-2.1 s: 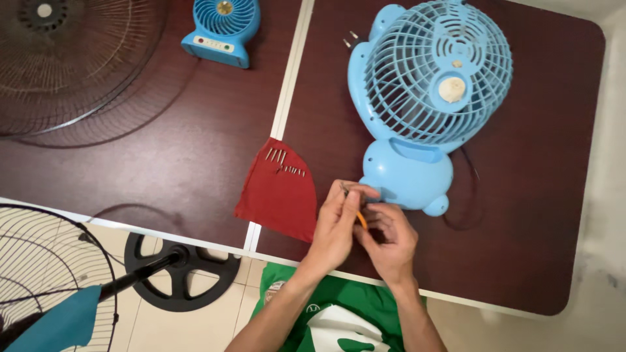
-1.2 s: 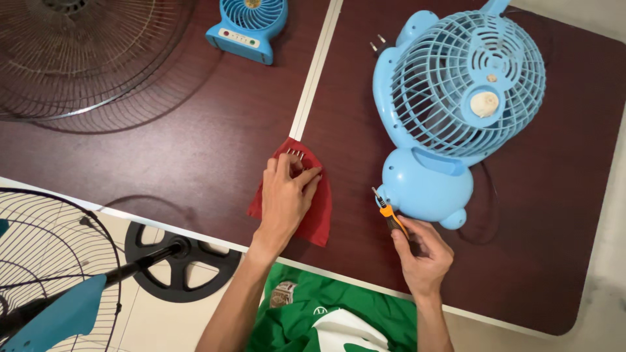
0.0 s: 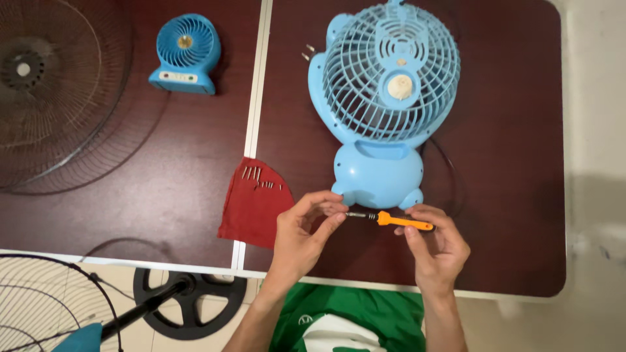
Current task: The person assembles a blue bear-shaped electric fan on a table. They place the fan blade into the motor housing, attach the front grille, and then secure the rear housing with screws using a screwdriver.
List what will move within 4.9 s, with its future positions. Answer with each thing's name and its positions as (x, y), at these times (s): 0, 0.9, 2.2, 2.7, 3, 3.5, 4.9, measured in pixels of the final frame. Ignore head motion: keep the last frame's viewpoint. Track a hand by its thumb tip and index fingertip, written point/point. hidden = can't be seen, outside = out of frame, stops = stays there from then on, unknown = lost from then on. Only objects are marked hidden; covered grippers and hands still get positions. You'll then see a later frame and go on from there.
orange and black screwdriver: (394, 220) (380, 199) (355, 187) (349, 189) (345, 187) (353, 188) (346, 189)
left hand: (342, 217)/(340, 196) (338, 197)/(340, 188) (357, 201)/(344, 175) (353, 208)/(334, 171) (340, 193)/(328, 172) (356, 196)/(347, 178) (355, 196)/(345, 177)
right hand: (409, 227)/(413, 214) (385, 208)/(404, 186) (343, 194)/(364, 175) (340, 201)/(356, 179) (352, 193)/(355, 177) (350, 190)/(357, 180) (355, 196)/(353, 179)

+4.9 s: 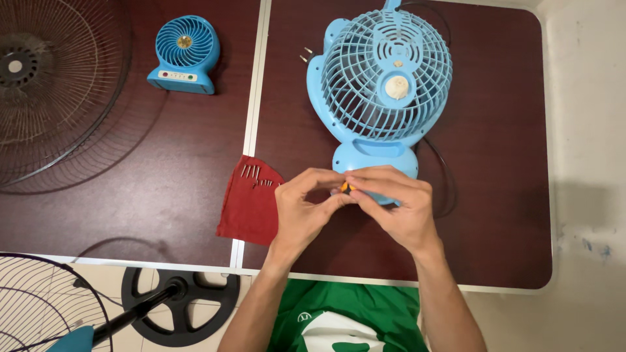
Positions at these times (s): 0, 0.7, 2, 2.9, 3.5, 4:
left hand: (354, 194)/(345, 176) (349, 202)/(339, 178) (341, 199)/(334, 181) stops
right hand: (354, 193)/(354, 177) (359, 189)/(350, 179) (353, 186)/(353, 179) (342, 194)/(347, 179) (344, 191)/(357, 175) (336, 194)/(356, 182)

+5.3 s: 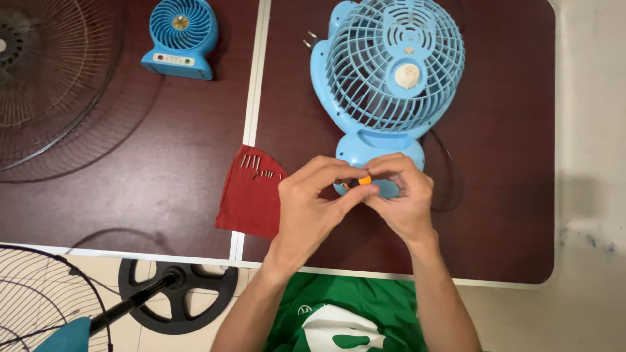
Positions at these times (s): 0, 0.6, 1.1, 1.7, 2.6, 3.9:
left hand: (376, 189)/(364, 168) (372, 187)/(369, 165) (369, 189)/(360, 168) (361, 188)/(359, 160) (364, 190)/(365, 165) (367, 195)/(367, 171)
right hand: (355, 188)/(369, 167) (354, 187)/(366, 154) (352, 191)/(363, 160) (358, 193)/(360, 160) (355, 194)/(361, 163) (350, 196)/(357, 173)

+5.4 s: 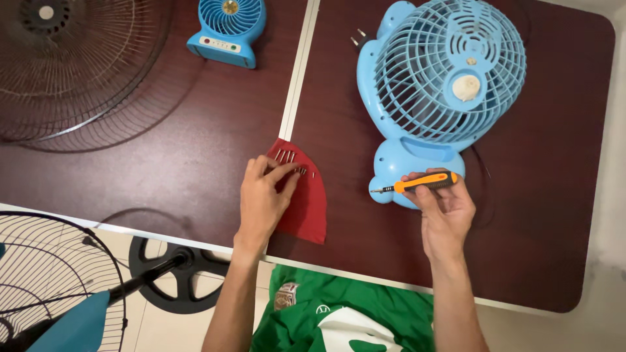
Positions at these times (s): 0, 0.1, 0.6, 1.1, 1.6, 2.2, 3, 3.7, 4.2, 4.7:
orange and black screwdriver: (419, 183) (417, 185) (419, 191) (459, 223) (484, 244) (508, 235) (510, 226) (495, 216) (506, 215) (501, 216)
small silver screw: hidden hidden hidden (392, 215) (430, 236) hidden hidden hidden hidden hidden
left hand: (296, 174)/(295, 163) (297, 176)/(297, 161) (299, 175)/(300, 169) (382, 218)/(386, 200) (421, 233)/(434, 215) (455, 228)/(470, 210) (467, 225)/(480, 212) (487, 212)/(495, 198) (516, 229)/(535, 209) (506, 227)/(527, 209)
right hand: (420, 187)/(427, 173) (419, 187)/(426, 173) (422, 195)/(429, 179) (467, 233)/(474, 209) (485, 250)/(499, 232) (507, 237)/(521, 219) (501, 228)/(521, 209) (481, 220)/(509, 208) (485, 223)/(511, 201) (473, 225)/(495, 206)

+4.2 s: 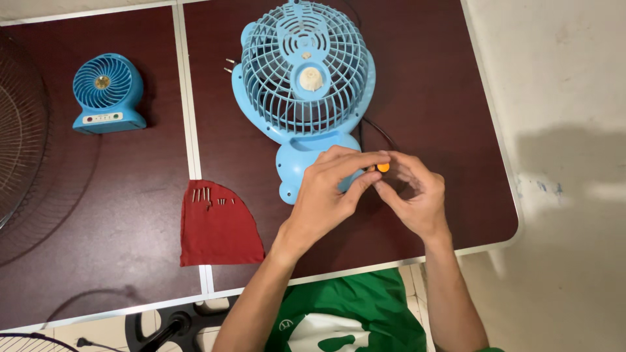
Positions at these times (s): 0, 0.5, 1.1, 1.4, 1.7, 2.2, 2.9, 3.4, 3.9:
orange and black screwdriver: (379, 168) (379, 170) (376, 175) (374, 177) (369, 173) (369, 171) (363, 178) (368, 180) (370, 174)
left hand: (381, 179)/(385, 155) (375, 181)/(382, 158) (383, 187)/(381, 162) (377, 181)/(384, 162) (378, 181)/(377, 161) (369, 173)/(376, 157) (379, 185)/(375, 167) (378, 192)/(378, 168) (367, 182)/(380, 166)
right hand: (377, 181)/(387, 153) (371, 187)/(380, 161) (374, 179)/(371, 170) (371, 178)/(371, 170) (367, 179)/(368, 172) (365, 179)/(368, 173) (366, 179)/(368, 168) stops

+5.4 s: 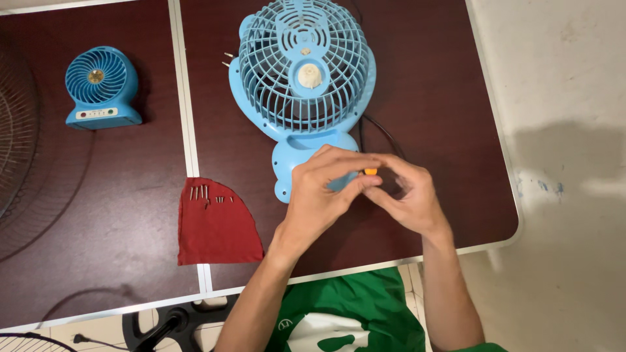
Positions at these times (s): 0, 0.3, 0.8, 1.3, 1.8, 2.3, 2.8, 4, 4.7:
left hand: (376, 182)/(375, 162) (382, 190)/(379, 168) (372, 177)/(373, 160) (379, 182)/(375, 162) (378, 181)/(372, 161) (382, 187)/(373, 162) (378, 189)/(374, 169) (352, 193)/(350, 182) (351, 192)/(349, 183)
right hand: (367, 188)/(369, 160) (365, 184)/(379, 162) (366, 180)/(371, 156) (368, 187)/(372, 153) (363, 186)/(366, 150) (373, 181)/(372, 162) (368, 189)/(370, 159) (361, 186)/(364, 171) (372, 179)/(374, 169)

